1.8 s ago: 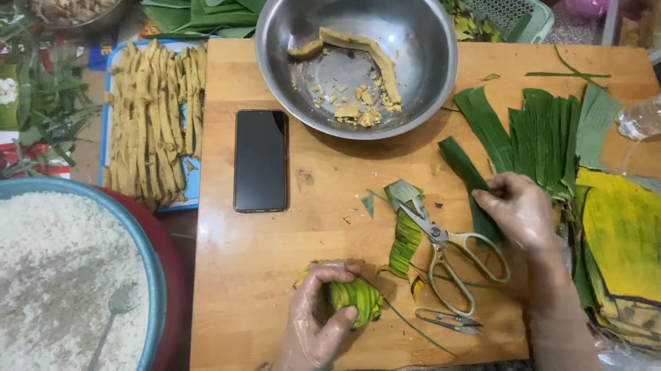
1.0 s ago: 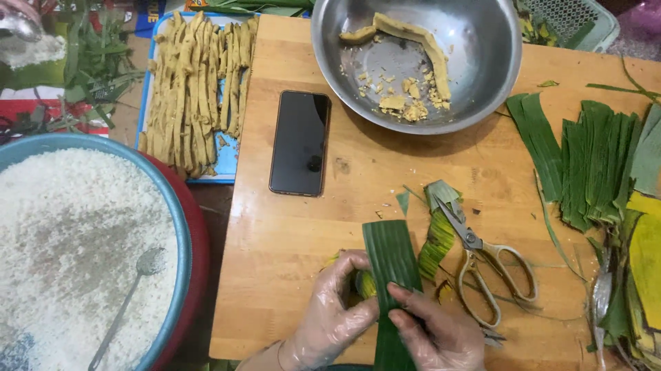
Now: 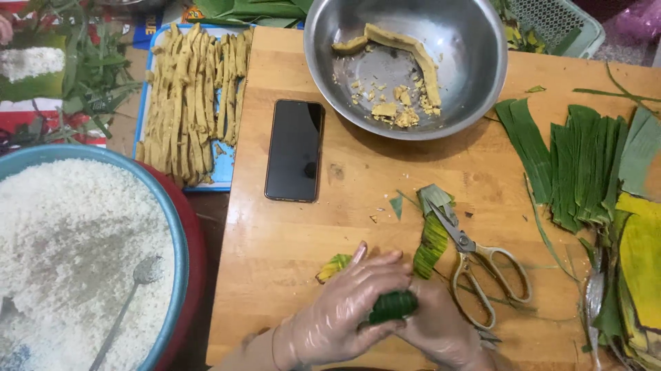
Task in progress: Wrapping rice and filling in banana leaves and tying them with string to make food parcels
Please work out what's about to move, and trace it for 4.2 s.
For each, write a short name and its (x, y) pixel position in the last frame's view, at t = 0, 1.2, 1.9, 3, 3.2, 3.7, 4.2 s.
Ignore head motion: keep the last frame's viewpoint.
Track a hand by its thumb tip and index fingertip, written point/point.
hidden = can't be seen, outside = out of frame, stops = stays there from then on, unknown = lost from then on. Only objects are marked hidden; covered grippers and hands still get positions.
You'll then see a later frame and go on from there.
banana leaf parcel: (382, 301) (376, 286) (373, 286) (351, 295) (351, 294) (361, 298) (356, 294)
green banana leaf strip: (393, 306) (384, 289) (382, 296) (350, 299) (350, 298) hidden hidden
green banana leaf strip: (527, 147) (516, 137) (519, 175) (351, 274) (353, 279) (341, 288) (327, 289)
green banana leaf strip: hidden hidden (472, 170) (485, 180) stops
left hand: (397, 327)/(406, 281) (390, 308)/(387, 274) (355, 312)/(389, 276) (352, 300)/(376, 271) (351, 301)/(366, 276) (334, 297)/(353, 257) (375, 307)/(377, 270)
right hand: (373, 322)/(378, 279) (516, 169)/(530, 156) (533, 200)/(542, 191) (386, 329)/(375, 281) (384, 331)/(368, 281) (366, 322)/(354, 277) (356, 294)/(342, 272)

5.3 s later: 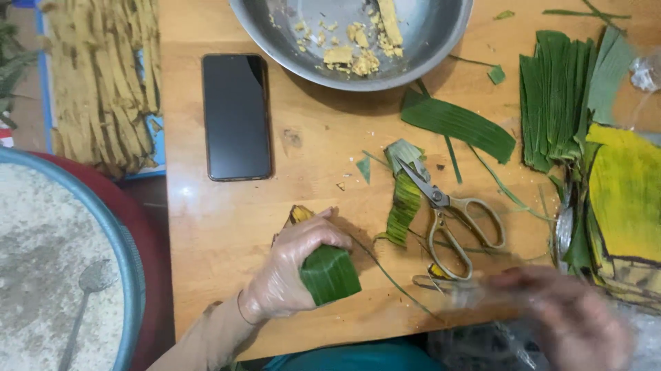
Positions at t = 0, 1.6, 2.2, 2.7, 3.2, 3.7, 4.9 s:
banana leaf parcel: (325, 268) (349, 253) (338, 241) (323, 218) (339, 231) (350, 255) (322, 254)
green banana leaf strip: (330, 274) (373, 257) (361, 232) (328, 211) (348, 224) hidden hidden
white plastic string: (470, 299) (350, 222) (327, 282) (360, 230) (333, 265) hidden hidden
left hand: (350, 280)/(347, 252) (364, 272)/(361, 236) (359, 242)/(357, 218) (360, 232)/(336, 200) (345, 247)/(331, 208) (358, 273)/(352, 241) (321, 297)/(329, 277)
right hand: (527, 296)/(514, 279) (329, 131)/(321, 136) (329, 261)/(338, 284) (380, 241)/(374, 228) (352, 255)/(327, 253) (345, 293)/(344, 289) (335, 279)/(327, 279)

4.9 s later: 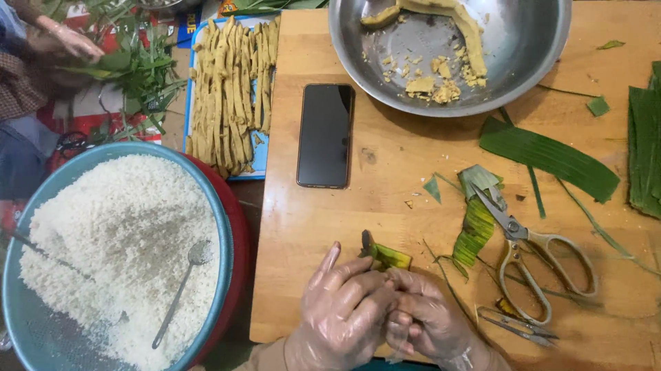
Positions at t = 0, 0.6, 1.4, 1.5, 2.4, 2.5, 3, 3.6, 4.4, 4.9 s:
banana leaf parcel: (384, 268) (403, 276) (391, 282) (396, 282) (406, 274) (402, 275) (404, 274) (411, 276) (362, 256) (390, 289)
white plastic string: hidden hidden (395, 256) (402, 261) (422, 286) (417, 283) (411, 292) (405, 299) (326, 236) hidden
left hand: (380, 303)/(389, 288) (411, 312)/(395, 281) (396, 291)/(398, 272) (392, 285)/(399, 272) (413, 295)/(402, 285) (422, 300)/(401, 286) (404, 299)/(400, 289) (412, 310)/(404, 299) (388, 286)/(402, 240) (381, 315)/(402, 253)
right hand: (393, 296)/(385, 295) (428, 305)/(418, 326) (394, 277)/(394, 277) (404, 280)/(400, 277) (405, 292)/(410, 288) (400, 293)/(411, 289) (410, 303)/(410, 291) (409, 305)/(405, 304) (517, 316)/(527, 283) (531, 281)/(543, 242)

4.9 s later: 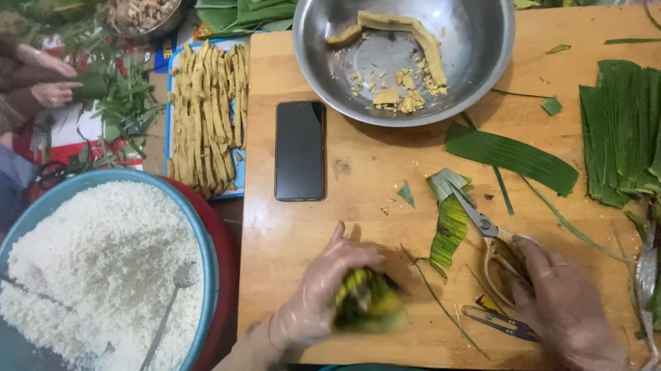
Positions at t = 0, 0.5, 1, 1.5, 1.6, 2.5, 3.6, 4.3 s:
banana leaf parcel: (364, 299) (355, 285) (369, 295) (383, 298) (380, 298) (369, 307) (397, 308) (387, 300)
large metal scissors: (490, 231) (447, 297) (441, 313) (465, 287) (468, 281) (470, 227) (477, 220) (477, 220)
striped yellow-green leaf scrap: (448, 226) (385, 227) (415, 326) (411, 198) stops
yellow leaf tip offcut: hidden hidden hidden (408, 236) (422, 231) (450, 187) stops
left hand: (355, 325)/(374, 262) (376, 297)/(390, 274) (395, 314)/(407, 294) (404, 307)/(406, 277) (398, 313)/(403, 272) (393, 321)/(379, 289) (410, 319)/(405, 277) (384, 304)/(385, 285)
right hand: (510, 279)/(517, 240) (466, 360)/(445, 263) (445, 356)/(432, 314) (462, 325)/(456, 278) (467, 324)/(463, 275) (455, 288)/(451, 257) (409, 310)/(412, 290) (408, 311)/(406, 290)

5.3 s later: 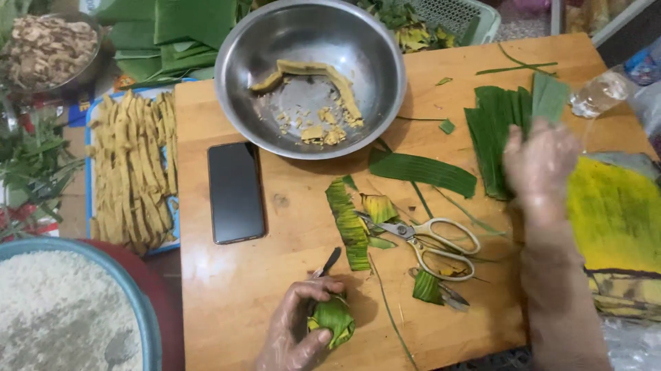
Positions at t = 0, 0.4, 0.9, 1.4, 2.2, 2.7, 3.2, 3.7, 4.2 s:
banana leaf parcel: (330, 319) (331, 318) (336, 317) (319, 321) (317, 320) (337, 321) stops
green banana leaf strip: (422, 171) (422, 171) (417, 167) (352, 300) (342, 310) (335, 304) (338, 316) (346, 317) (345, 318)
left hand: (326, 329)/(327, 302) (327, 325)/(326, 299) (332, 323)/(330, 297) (335, 320)/(325, 295) (332, 321)/(324, 304) (323, 338)/(308, 274) (346, 329)/(348, 288) (352, 328)/(356, 296) (353, 329)/(354, 296)
right hand: (502, 134)/(505, 150) (492, 148)/(497, 141) (438, 185)/(444, 166) (389, 341)/(399, 288) (358, 351)/(349, 310) (349, 351)/(339, 306) (378, 333)/(375, 298) (394, 298)/(394, 294) (513, 148)/(542, 169)

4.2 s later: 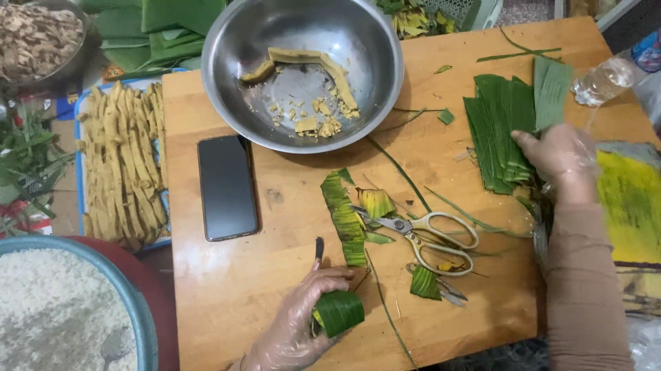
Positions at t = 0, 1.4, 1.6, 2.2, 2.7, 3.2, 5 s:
banana leaf parcel: (337, 312) (339, 307) (346, 311) (338, 310) (334, 310) (339, 308) (330, 296)
green banana leaf strip: (523, 118) (354, 282) (351, 289) (338, 304) (335, 310) (340, 307) (331, 297)
left hand: (349, 321)/(349, 287) (334, 325)/(358, 300) (330, 329)/(331, 303) (303, 320)/(324, 274) (350, 319)/(346, 285) (353, 322)/(345, 282) (343, 308)/(343, 276)
right hand: (514, 132)/(543, 153) (377, 341)/(359, 296) (372, 343)/(345, 296) (342, 326)/(328, 297) (372, 315)/(352, 251) (347, 335)/(337, 288) unknown

